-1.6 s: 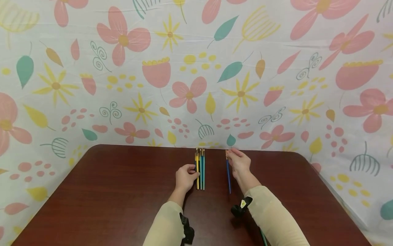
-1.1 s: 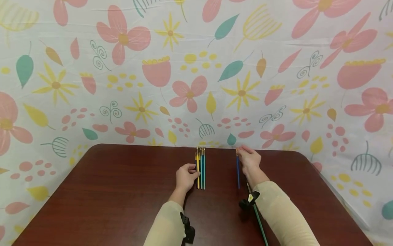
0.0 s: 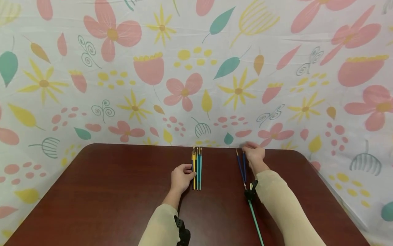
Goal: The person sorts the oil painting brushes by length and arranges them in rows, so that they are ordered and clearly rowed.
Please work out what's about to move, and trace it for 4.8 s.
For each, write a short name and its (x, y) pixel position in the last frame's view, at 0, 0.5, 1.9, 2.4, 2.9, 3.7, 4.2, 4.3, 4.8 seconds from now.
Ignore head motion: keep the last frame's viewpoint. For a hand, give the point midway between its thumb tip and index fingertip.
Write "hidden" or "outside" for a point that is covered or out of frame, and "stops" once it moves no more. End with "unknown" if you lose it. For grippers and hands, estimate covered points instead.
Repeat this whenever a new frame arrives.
right hand: (252, 145) (249, 145) (248, 146) (240, 148) (235, 152) (224, 153) (219, 153) (218, 153) (212, 149)

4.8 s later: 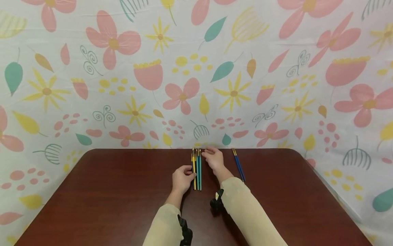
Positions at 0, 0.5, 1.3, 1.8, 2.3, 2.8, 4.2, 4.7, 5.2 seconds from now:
long green paintbrush: (201, 170) (201, 170) (202, 170) (205, 174) (207, 174) (207, 172) (211, 171) (214, 172) (218, 173)
right hand: (211, 150) (209, 149) (207, 152) (207, 153) (211, 152) (212, 152) (216, 152) (219, 151) (223, 152)

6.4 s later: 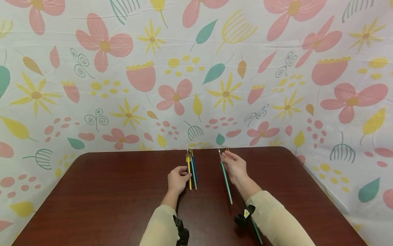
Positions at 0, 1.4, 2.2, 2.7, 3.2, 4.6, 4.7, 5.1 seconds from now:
long green paintbrush: (225, 177) (240, 184) (249, 191) (251, 197) (253, 204) (253, 211) stops
right hand: (230, 155) (244, 160) (252, 166) (253, 172) (253, 179) (252, 185) stops

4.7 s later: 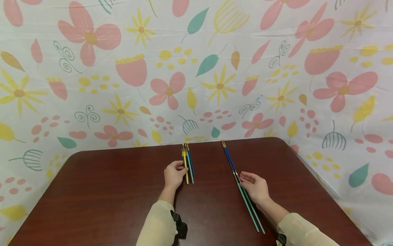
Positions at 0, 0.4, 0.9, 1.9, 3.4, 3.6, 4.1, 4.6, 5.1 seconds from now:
long green paintbrush: (250, 202) (248, 202) (233, 181) stops
right hand: (248, 177) (247, 177) (250, 172) (232, 156) (204, 145) (203, 145) (200, 143) (199, 145) (195, 145)

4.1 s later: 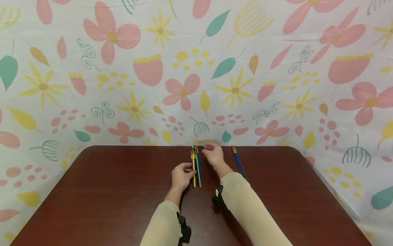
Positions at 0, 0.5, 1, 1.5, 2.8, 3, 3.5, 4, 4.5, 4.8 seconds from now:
blue paintbrush: (200, 165) (200, 165) (200, 164) (199, 165) (208, 167) (209, 167) (216, 165) (223, 165) (230, 164) (233, 163)
right hand: (210, 146) (208, 148) (205, 148) (205, 149) (211, 148) (213, 148) (221, 147) (227, 145) (234, 145) (238, 144)

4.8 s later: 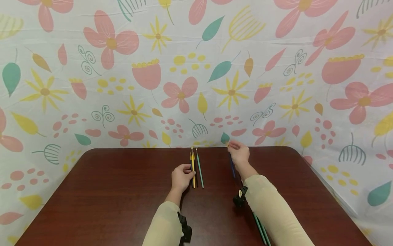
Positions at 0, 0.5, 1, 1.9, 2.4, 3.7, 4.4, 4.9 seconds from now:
blue paintbrush: (232, 163) (239, 162) (241, 163) (241, 163) (241, 163) hidden (240, 164) (240, 164)
right hand: (236, 145) (243, 144) (246, 146) (245, 148) (245, 148) (232, 148) (224, 151) (219, 153)

